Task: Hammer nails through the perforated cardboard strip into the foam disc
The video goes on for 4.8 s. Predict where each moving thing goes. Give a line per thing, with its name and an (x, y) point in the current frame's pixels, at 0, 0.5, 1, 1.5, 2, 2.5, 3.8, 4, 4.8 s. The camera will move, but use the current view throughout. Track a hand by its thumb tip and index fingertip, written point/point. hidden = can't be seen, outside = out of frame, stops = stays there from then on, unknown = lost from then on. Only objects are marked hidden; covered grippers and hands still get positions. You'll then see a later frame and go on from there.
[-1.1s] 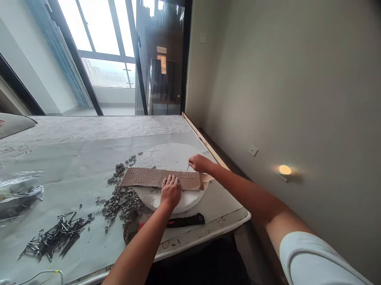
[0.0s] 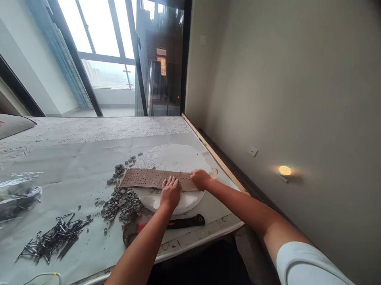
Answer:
right hand: (199, 185)/(195, 183) (192, 178)/(193, 178) (180, 177)/(180, 178) (182, 177)/(181, 179) (192, 182)/(190, 182) (189, 176)/(190, 177) (189, 182)/(187, 182) (189, 181)/(187, 180) (178, 181)/(177, 184)

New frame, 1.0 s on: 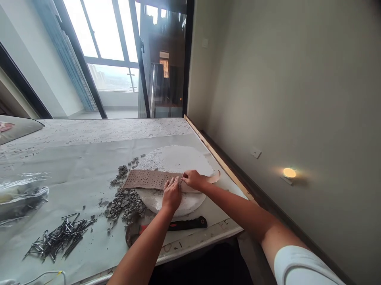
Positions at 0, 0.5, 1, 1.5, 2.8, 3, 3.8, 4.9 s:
right hand: (182, 178)/(182, 179) (184, 177)/(183, 180) (194, 182)/(191, 183) (191, 177)/(192, 177) (191, 183)/(189, 183) (191, 181)/(189, 180) (180, 181)/(178, 185) (185, 179)/(185, 178)

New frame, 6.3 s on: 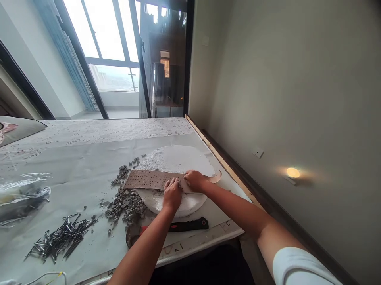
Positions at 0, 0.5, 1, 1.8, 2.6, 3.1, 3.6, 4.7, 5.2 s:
small bunch of nails: (179, 185) (179, 185) (179, 185) (182, 186) outside hidden hidden outside outside
left hand: (178, 186)/(180, 180) (177, 187)/(179, 180) (178, 186)/(180, 180) (183, 186)/(185, 188) (132, 270)/(131, 281) unknown
right hand: (187, 180)/(186, 182) (186, 183)/(184, 183) (187, 180)/(185, 180) (189, 188)/(188, 190) outside/(165, 282) outside outside unknown

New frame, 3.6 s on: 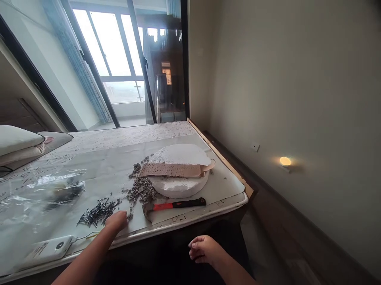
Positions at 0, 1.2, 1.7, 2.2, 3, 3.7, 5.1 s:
small bunch of nails: hidden (118, 227) (118, 227) (118, 227) (118, 227) (127, 226) (123, 219)

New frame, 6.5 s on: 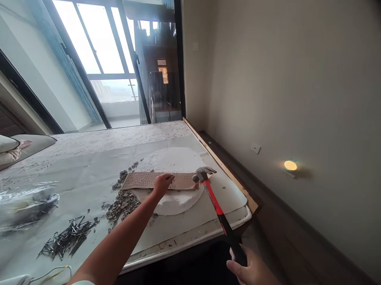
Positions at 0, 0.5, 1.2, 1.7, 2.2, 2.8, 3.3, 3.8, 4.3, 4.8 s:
red and black claw hammer: (220, 214) (210, 205) (195, 194) (174, 192) (173, 189) (171, 190) (172, 195) (175, 187) (174, 191) (176, 193)

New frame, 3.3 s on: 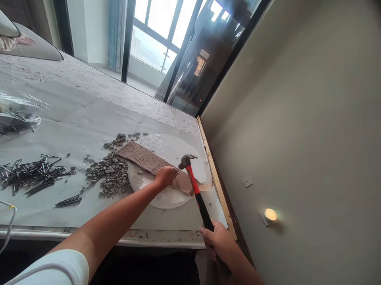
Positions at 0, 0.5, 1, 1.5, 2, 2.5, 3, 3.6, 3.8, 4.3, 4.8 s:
red and black claw hammer: (198, 196) (206, 189) (200, 193) (200, 195) (203, 189) (195, 197) (195, 197) (199, 193) (195, 197) (193, 211) (176, 252)
left hand: (179, 172)/(176, 175) (179, 172)/(177, 175) (179, 171)/(177, 175) (179, 171)/(176, 175) (178, 172)/(175, 175) (177, 172)/(174, 177) (172, 168)/(174, 169) (170, 165)/(171, 169) (171, 165)/(172, 169) (164, 175)/(165, 179) (69, 200)/(69, 204)
right hand: (199, 225)/(205, 230) (201, 223)/(207, 228) (198, 224)/(205, 229) (199, 224)/(205, 228) (199, 223)/(205, 227) (197, 229)/(202, 229) (196, 228)/(200, 229) (197, 226)/(202, 228) (196, 231)/(199, 230) (188, 248)/(194, 256) outside

